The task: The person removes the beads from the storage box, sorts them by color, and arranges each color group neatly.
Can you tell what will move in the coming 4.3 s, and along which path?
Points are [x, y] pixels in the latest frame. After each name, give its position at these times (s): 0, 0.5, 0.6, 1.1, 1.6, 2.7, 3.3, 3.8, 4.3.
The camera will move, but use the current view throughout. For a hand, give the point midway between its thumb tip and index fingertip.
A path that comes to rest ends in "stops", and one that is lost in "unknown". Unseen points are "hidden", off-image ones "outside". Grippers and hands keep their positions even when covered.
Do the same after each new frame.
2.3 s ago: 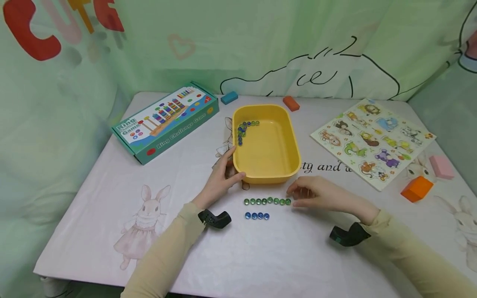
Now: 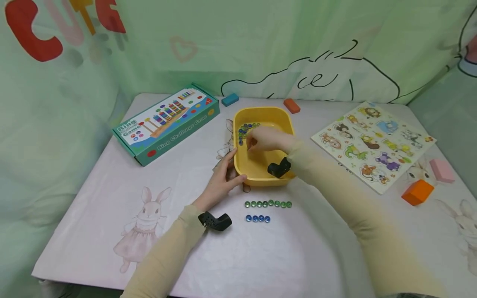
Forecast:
blue glass bead: hidden [262, 153] [265, 157] [275, 170] [279, 201] [275, 219] stops
right hand: [259, 151] [273, 155] [275, 158] [285, 173] [291, 202] [284, 221] [282, 220] [275, 209] [265, 161]

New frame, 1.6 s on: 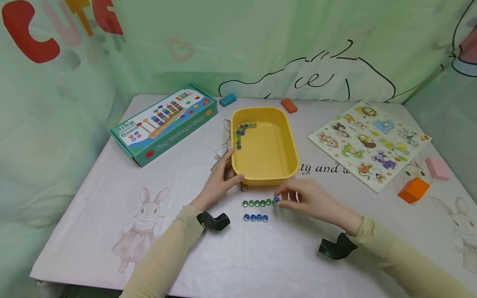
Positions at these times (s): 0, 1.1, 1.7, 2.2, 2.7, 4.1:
blue glass bead: [277, 199] [272, 217] stops
right hand: [288, 201] [281, 219] [280, 219] [272, 207] [262, 160] [260, 154]

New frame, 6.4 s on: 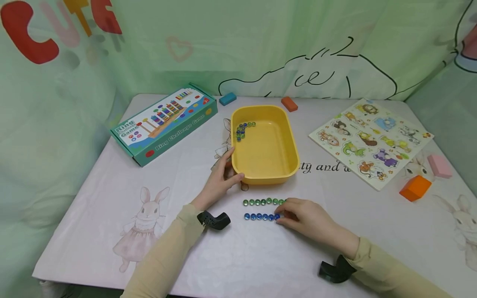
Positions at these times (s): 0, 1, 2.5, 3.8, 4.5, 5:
blue glass bead: hidden hidden hidden [271, 165] [284, 214] [283, 216]
right hand: [287, 218] [273, 176] [253, 147] [282, 167] [294, 216] [291, 217]

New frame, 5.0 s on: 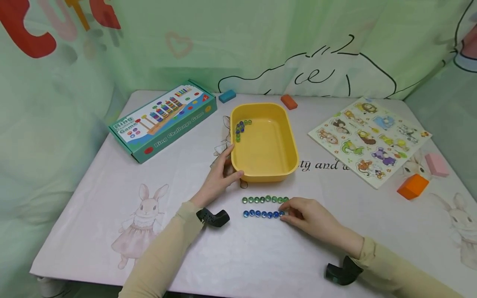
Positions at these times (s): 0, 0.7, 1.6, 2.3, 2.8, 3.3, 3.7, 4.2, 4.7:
green glass bead: [238, 140] [238, 140] [238, 140] [238, 140] [245, 145] [253, 151] [266, 155] [284, 161] [297, 196]
right hand: [290, 215] [284, 199] [261, 143] [250, 141] [251, 147] [265, 152] [276, 156] [294, 163] [307, 197]

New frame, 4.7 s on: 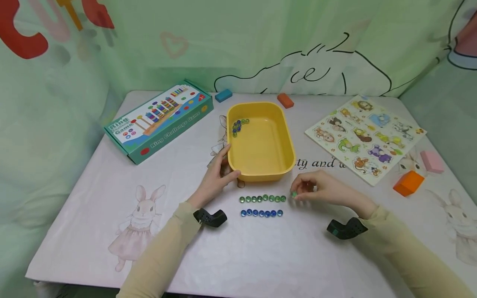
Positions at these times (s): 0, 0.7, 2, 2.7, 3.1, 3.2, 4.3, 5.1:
green glass bead: hidden hidden hidden hidden hidden hidden [263, 152] [297, 183]
right hand: [304, 196] [298, 200] [281, 158] [252, 139] [246, 137] [246, 138] [274, 154] [308, 184]

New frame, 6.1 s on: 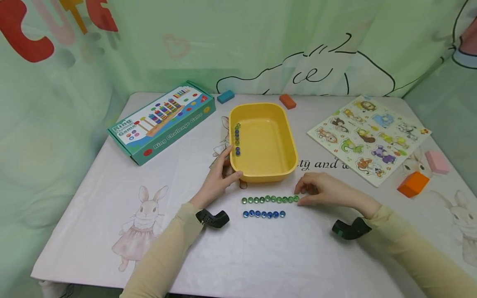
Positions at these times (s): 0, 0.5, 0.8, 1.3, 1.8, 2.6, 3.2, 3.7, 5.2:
blue glass bead: [238, 153] [238, 153] [238, 153] [238, 153] [238, 153] [236, 148] [249, 153] [268, 169] [288, 210]
right hand: [307, 199] [302, 190] [282, 169] [262, 147] [249, 150] [250, 150] [263, 156] [281, 172] [298, 213]

